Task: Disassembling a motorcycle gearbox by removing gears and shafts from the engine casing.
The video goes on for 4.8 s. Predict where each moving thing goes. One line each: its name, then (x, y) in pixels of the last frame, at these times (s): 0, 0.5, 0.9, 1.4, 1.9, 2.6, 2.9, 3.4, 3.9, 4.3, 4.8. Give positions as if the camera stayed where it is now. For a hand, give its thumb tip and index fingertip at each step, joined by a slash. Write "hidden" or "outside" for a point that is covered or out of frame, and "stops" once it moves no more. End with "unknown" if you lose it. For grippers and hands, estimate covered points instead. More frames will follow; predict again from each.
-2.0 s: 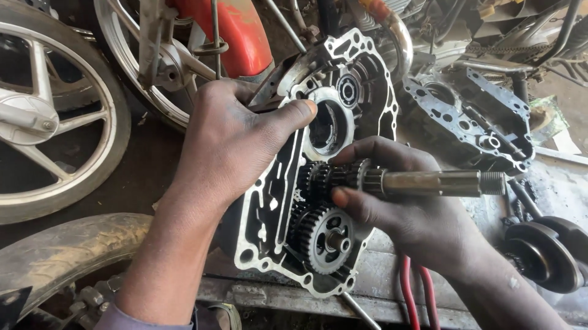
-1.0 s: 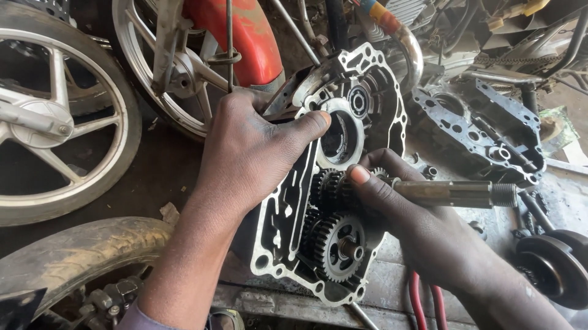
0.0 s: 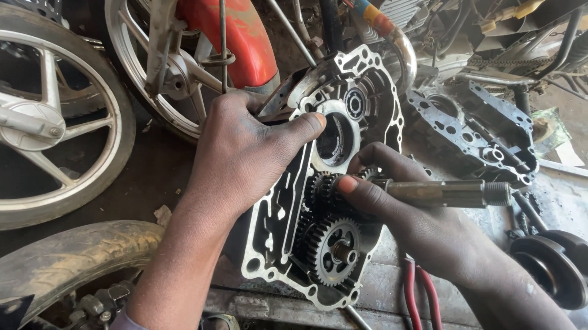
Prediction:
open aluminium crankcase half: (323, 176) (323, 176) (320, 175) (316, 175) (310, 174) (314, 178) (314, 176) (315, 178) (312, 178) stops
long splined shaft with gears: (406, 192) (397, 204) (387, 199) (377, 192) (381, 195) (389, 196) (389, 189) (392, 184) (387, 190) stops
large steel gear with holes: (334, 250) (335, 252) (333, 250) (330, 250) (322, 246) (328, 247) (328, 246) (328, 246) (326, 246) stops
left hand: (319, 117)/(305, 127) (318, 120)/(291, 133) (314, 118)/(303, 127) (310, 116)/(300, 126) (301, 115)/(286, 132) (307, 118)/(304, 113) (309, 116)/(300, 118) (312, 116)/(302, 119) (307, 117)/(299, 124) (303, 117)/(298, 125) (302, 116)/(302, 113)
right hand: (343, 177)/(348, 193) (325, 194)/(340, 191) (317, 178)/(334, 192) (313, 170)/(329, 186) (319, 167)/(322, 183) (324, 179)/(329, 193) (321, 168)/(319, 194) (327, 157)/(323, 195) (314, 183)/(305, 176) (324, 172)/(310, 169) (326, 175)/(313, 170)

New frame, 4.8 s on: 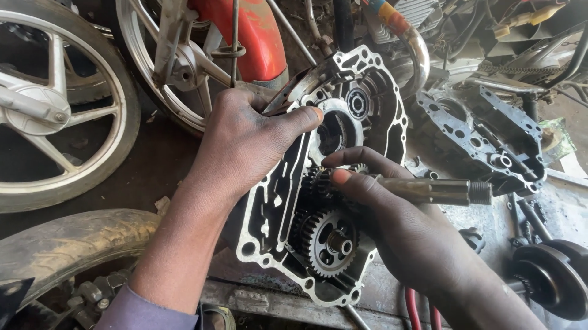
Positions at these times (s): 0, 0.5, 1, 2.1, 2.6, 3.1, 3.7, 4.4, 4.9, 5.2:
open aluminium crankcase half: (322, 172) (323, 173) (324, 174) (321, 172) (320, 171) (320, 172) (317, 173) (302, 176) (314, 180) (315, 180)
long splined shaft with gears: (398, 188) (392, 194) (387, 197) (383, 196) (378, 188) (373, 188) (361, 185) (331, 162) (339, 149) (345, 149)
large steel gear with holes: (331, 242) (333, 244) (333, 246) (330, 243) (326, 240) (328, 237) (323, 236) (299, 222) (314, 216) (311, 212)
left hand: (316, 112)/(317, 108) (318, 112)/(306, 123) (319, 111)/(311, 121) (314, 110)/(297, 125) (309, 112)/(290, 130) (307, 112)/(305, 119) (304, 111)/(303, 116) (278, 113)/(278, 125) (297, 112)/(299, 118) (297, 113)/(288, 134)
right hand: (337, 172)/(324, 167) (321, 176)/(317, 172) (312, 181)/(317, 172) (309, 186)/(312, 178) (310, 174)/(328, 166) (308, 181)/(311, 161) (299, 192)/(316, 168) (302, 187)/(293, 149) (312, 176)/(305, 124) (325, 171)/(313, 123)

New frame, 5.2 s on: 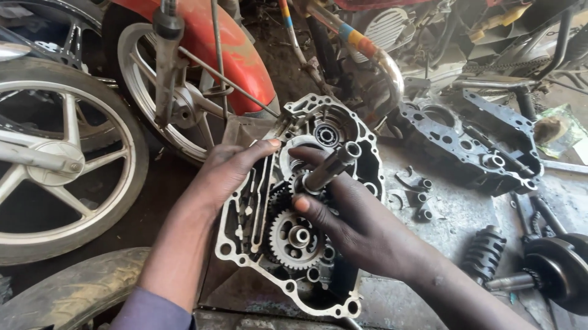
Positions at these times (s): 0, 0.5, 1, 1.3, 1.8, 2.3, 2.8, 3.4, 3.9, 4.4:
long splined shaft with gears: (320, 176) (332, 167) (336, 162) (336, 161) (334, 159) (328, 158) (326, 156) (326, 155) (328, 154) (323, 157)
large steel gear with holes: (297, 238) (295, 234) (292, 231) (292, 230) (290, 230) (287, 231) (287, 231) (291, 230) (282, 227) (328, 246)
left hand: (279, 144)/(274, 164) (274, 140)/(276, 143) (269, 140)/(279, 129) (268, 138)/(279, 130) (269, 141)/(278, 144) (282, 160)/(290, 158) (310, 273)/(303, 180) (273, 254)/(284, 223) (294, 280)/(307, 199) outside
right hand: (299, 200)/(290, 154) (320, 186)/(309, 140) (324, 181)/(305, 158) (324, 181)/(305, 151) (322, 182)/(305, 151) (320, 174)/(297, 159) (319, 174)/(295, 152) (319, 175)/(295, 154) (318, 176)/(293, 155) (317, 175)/(296, 161)

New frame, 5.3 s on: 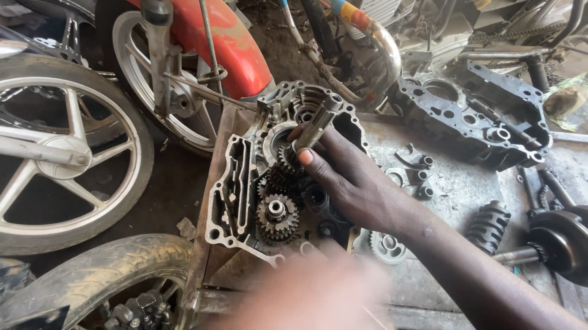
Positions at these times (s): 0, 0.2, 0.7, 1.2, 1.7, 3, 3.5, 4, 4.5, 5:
open aluminium crankcase half: (289, 183) (289, 183) (288, 184) (302, 182) (305, 182) (306, 185) (301, 183) stops
long splined shaft with gears: (311, 135) (311, 137) (308, 144) (339, 153) (328, 170) (324, 188) (334, 169) (336, 166) (330, 170) (326, 165)
left hand: outside/(365, 292) (207, 107)/(199, 146) (238, 159)/(248, 157) (260, 147)/(268, 155) (260, 156)/(270, 152) (263, 157)/(270, 158) (258, 155)/(269, 156) (257, 156)/(269, 159) (256, 158)/(266, 156) (252, 160)/(267, 166)
right hand: (302, 152)/(283, 131) (296, 164)/(285, 146) (293, 172)/(285, 149) (328, 180)/(312, 153) (316, 188)/(303, 168) (310, 205)/(300, 188) (318, 187)/(313, 174) (317, 186)/(312, 169) (315, 189)/(308, 175) (312, 185)/(312, 182)

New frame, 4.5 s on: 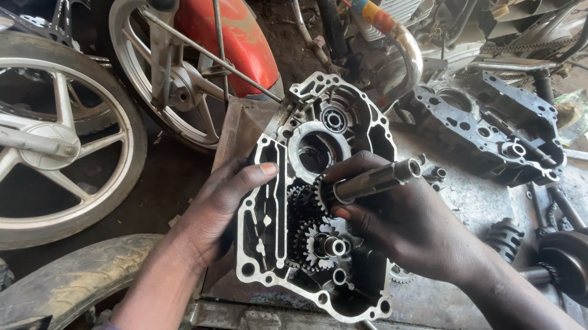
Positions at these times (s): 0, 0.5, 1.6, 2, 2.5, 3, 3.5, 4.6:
long splined shaft with gears: (355, 187) (349, 181) (349, 200) (342, 184) (326, 198) (323, 194) (317, 193) (316, 191)
left hand: (270, 168)/(278, 164) (265, 169)/(278, 174) (273, 168)/(291, 169) (273, 169)/(291, 168) (269, 169)/(289, 171) (267, 167)/(283, 181) (263, 165)/(285, 179) (264, 164)/(290, 166)
right hand: (339, 208)/(327, 190) (335, 203)/(331, 198) (332, 220)/(322, 192) (325, 207)/(329, 203) (321, 228)/(307, 193) (330, 216)/(309, 202) (326, 220)/(308, 185) (322, 216)/(300, 175)

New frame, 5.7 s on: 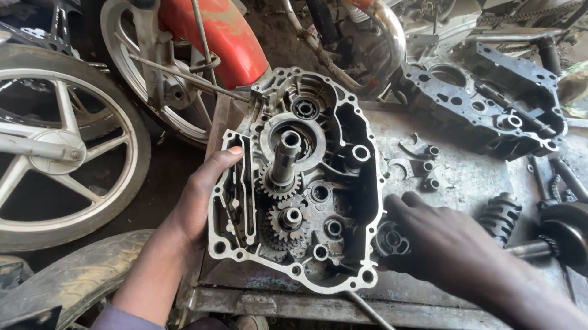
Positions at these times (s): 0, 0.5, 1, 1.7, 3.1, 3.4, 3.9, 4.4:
large steel gear with holes: (392, 240) (405, 195) (285, 223) (288, 221) stops
left hand: (240, 148)/(271, 162) (235, 151)/(247, 145) (237, 149)/(271, 155) (239, 150)/(269, 161) stops
right hand: (388, 271)/(384, 203) (390, 235)/(390, 186) (280, 264)/(273, 200) (278, 261)/(278, 210) (289, 270)/(291, 186) (281, 271)/(294, 188) (287, 267)/(292, 191) (294, 269)/(291, 186)

